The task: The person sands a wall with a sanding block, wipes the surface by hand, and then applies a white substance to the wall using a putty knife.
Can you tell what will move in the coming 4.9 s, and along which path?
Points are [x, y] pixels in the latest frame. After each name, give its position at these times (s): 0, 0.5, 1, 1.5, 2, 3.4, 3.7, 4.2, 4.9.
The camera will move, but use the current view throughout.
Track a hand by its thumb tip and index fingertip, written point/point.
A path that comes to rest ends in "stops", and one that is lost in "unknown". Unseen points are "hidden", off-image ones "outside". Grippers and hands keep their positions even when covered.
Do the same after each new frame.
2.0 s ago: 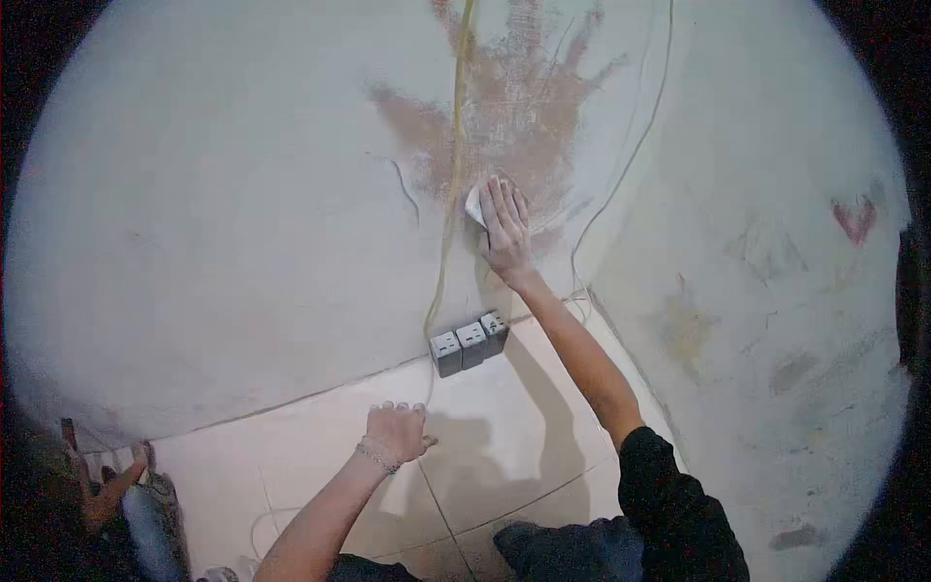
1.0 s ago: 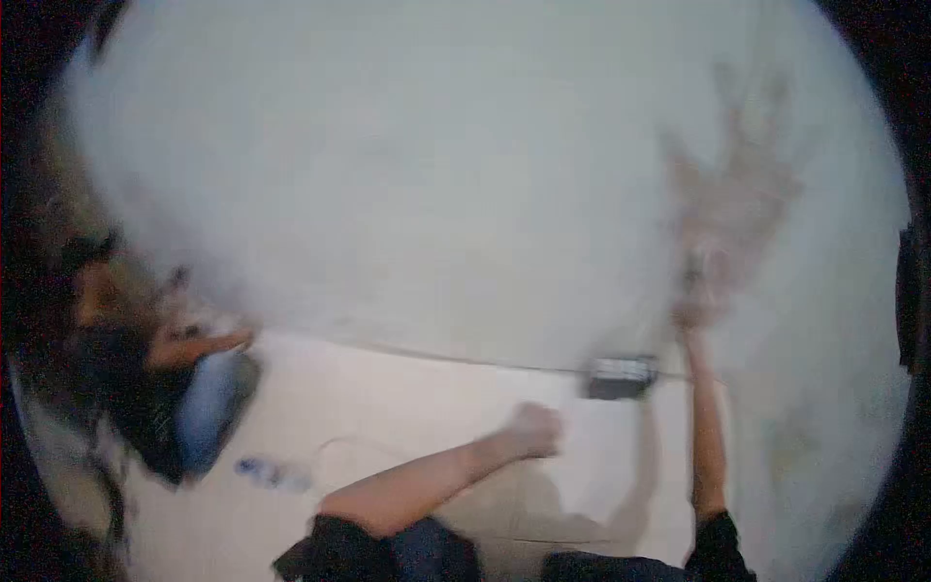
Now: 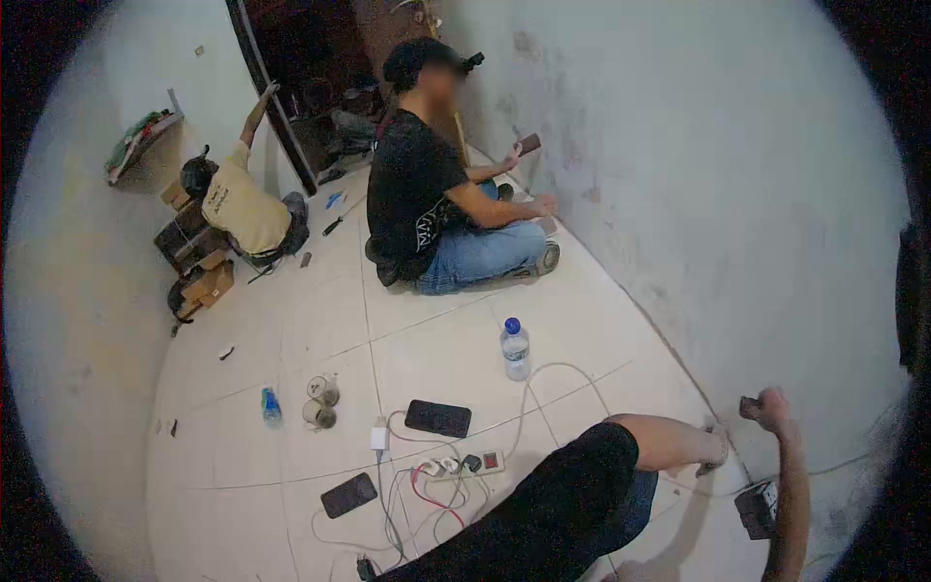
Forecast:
folded white and brown sandpaper: [752, 409] [732, 417] [717, 395] [717, 405] [717, 406] stops
left hand: [692, 474]/[703, 458] [676, 465]/[677, 451] [709, 426]/[713, 372] [708, 437]/[721, 391] [710, 441]/[726, 380] [707, 428]/[709, 416] stops
right hand: [750, 417]/[760, 413] [728, 414]/[735, 406] [718, 402]/[727, 400] [713, 404]/[708, 408] [715, 406]/[715, 406] unknown

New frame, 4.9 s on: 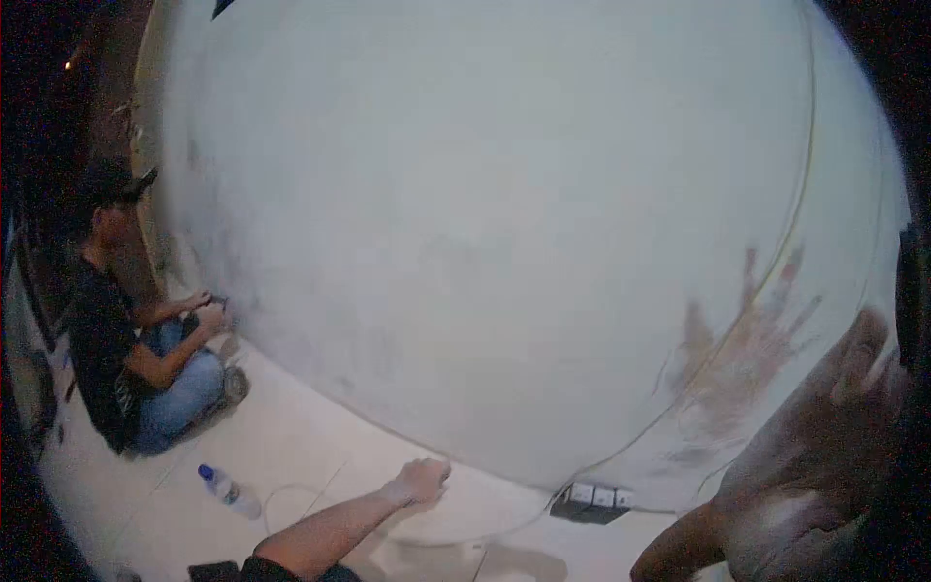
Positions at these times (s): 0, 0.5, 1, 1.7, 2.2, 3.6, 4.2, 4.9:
folded white and brown sandpaper: [444, 471] [440, 473] [442, 474] [449, 486] [454, 491] [456, 510] [454, 500] [460, 488]
left hand: [444, 487]/[441, 478] [440, 481]/[438, 475] [439, 486]/[437, 478] [449, 510]/[446, 493] [456, 517]/[451, 476] [442, 503]/[447, 497] [449, 486]/[447, 479] [457, 479]/[453, 468]

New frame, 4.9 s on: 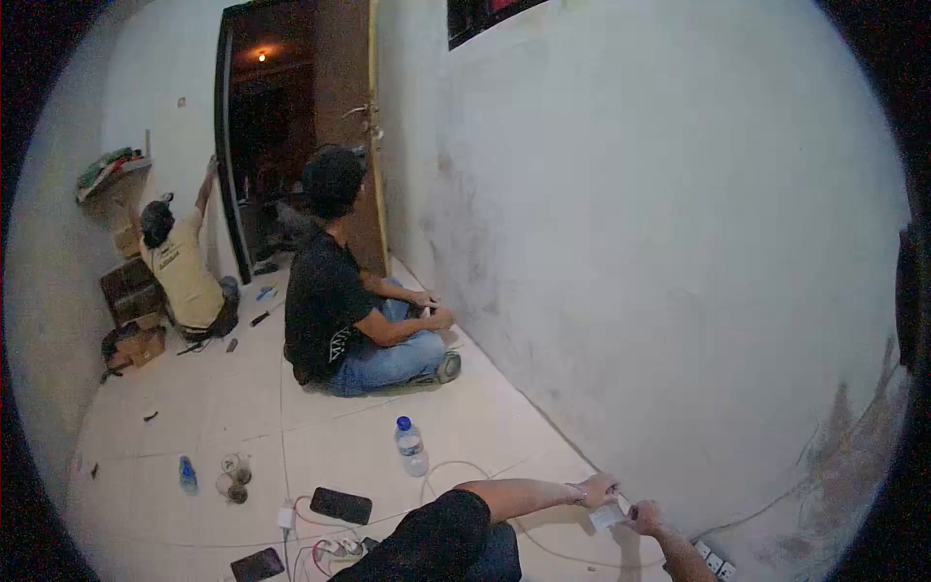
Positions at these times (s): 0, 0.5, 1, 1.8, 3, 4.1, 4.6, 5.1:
left hand: [613, 501]/[614, 491] [612, 505]/[612, 497] [611, 507]/[611, 499] [611, 497]/[608, 484] [612, 493]/[605, 481] [591, 521]/[604, 500] [581, 527]/[599, 494] [578, 522]/[591, 499]
right hand: [620, 523]/[630, 519] [620, 524]/[623, 518] [616, 530]/[622, 522] [616, 525]/[617, 520] [603, 519]/[594, 502] [612, 517]/[616, 494] [595, 528]/[612, 496] [593, 535]/[616, 504]

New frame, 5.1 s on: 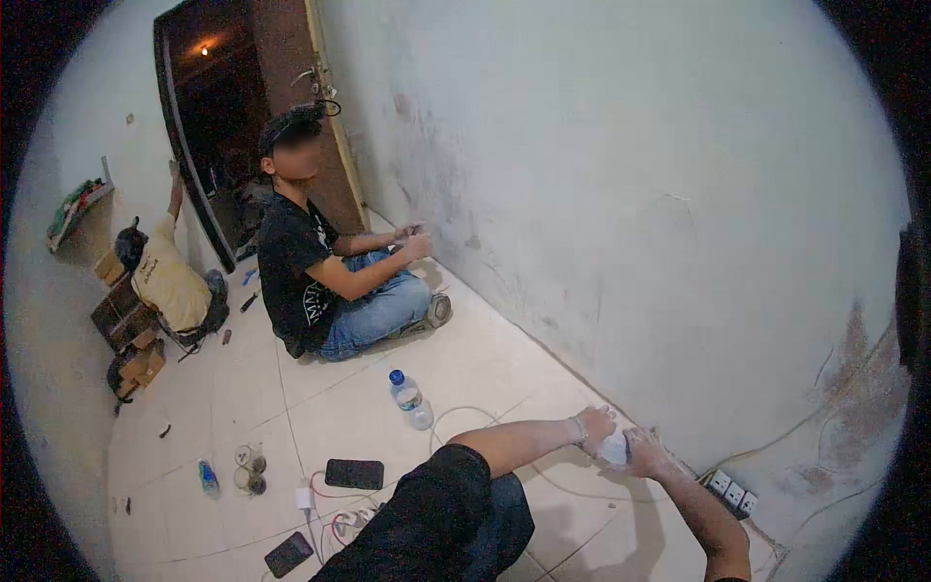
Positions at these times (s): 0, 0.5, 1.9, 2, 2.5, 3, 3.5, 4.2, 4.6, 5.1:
left hand: [592, 457]/[603, 430] [591, 463]/[608, 428] [595, 454]/[604, 439] [595, 452]/[605, 438] [604, 445]/[610, 437] [600, 450]/[609, 437] [604, 447]/[608, 436] [601, 453]/[607, 441] [600, 449]/[605, 441] [611, 436]/[616, 426]

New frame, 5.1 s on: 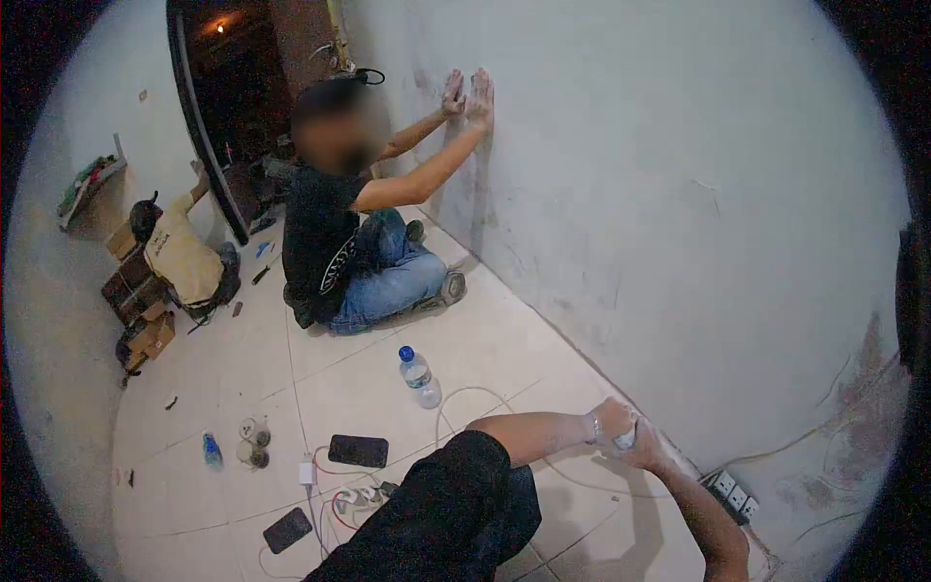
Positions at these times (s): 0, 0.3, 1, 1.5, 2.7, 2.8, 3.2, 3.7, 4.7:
folded white and brown sandpaper: [626, 438] [626, 436] [626, 439] [629, 436] [627, 437] [628, 432] [645, 296] [550, 296] [648, 397]
left hand: [621, 429]/[627, 419] [626, 430]/[629, 421] [619, 432]/[620, 426] [624, 426]/[622, 422] [626, 430]/[630, 421] [624, 422]/[637, 407] [582, 410]/[592, 386] [597, 434]/[615, 403] [626, 415]/[636, 389]
right hand: [607, 455]/[627, 421] [608, 454]/[629, 422] [609, 452]/[638, 423] [612, 453]/[640, 427] [615, 446]/[634, 429] [618, 444]/[634, 432] [618, 315]/[642, 295] [534, 337]/[558, 284] [657, 423]/[662, 382]

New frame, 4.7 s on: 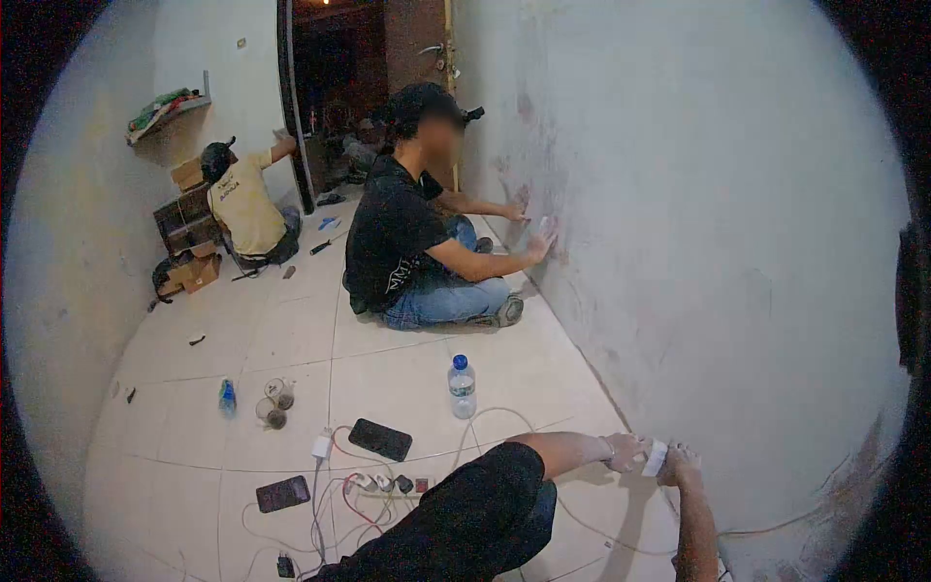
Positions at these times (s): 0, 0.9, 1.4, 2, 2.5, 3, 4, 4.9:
folded white and brown sandpaper: [656, 458] [637, 464] [633, 466] [642, 457] [740, 407] [734, 441] [704, 419] [705, 408]
left hand: [633, 469]/[648, 449] [626, 449]/[631, 442] [631, 446]/[633, 442] [634, 448]/[636, 442] [604, 468]/[605, 463] [598, 467]/[601, 462] [595, 475]/[600, 469] [585, 480]/[591, 474]
right hand: [657, 482]/[672, 448] [640, 487]/[655, 455] [629, 489]/[654, 443] [630, 482]/[652, 437] [733, 415]/[746, 388] [734, 453]/[742, 427] [708, 429]/[711, 400] [709, 422]/[713, 391]

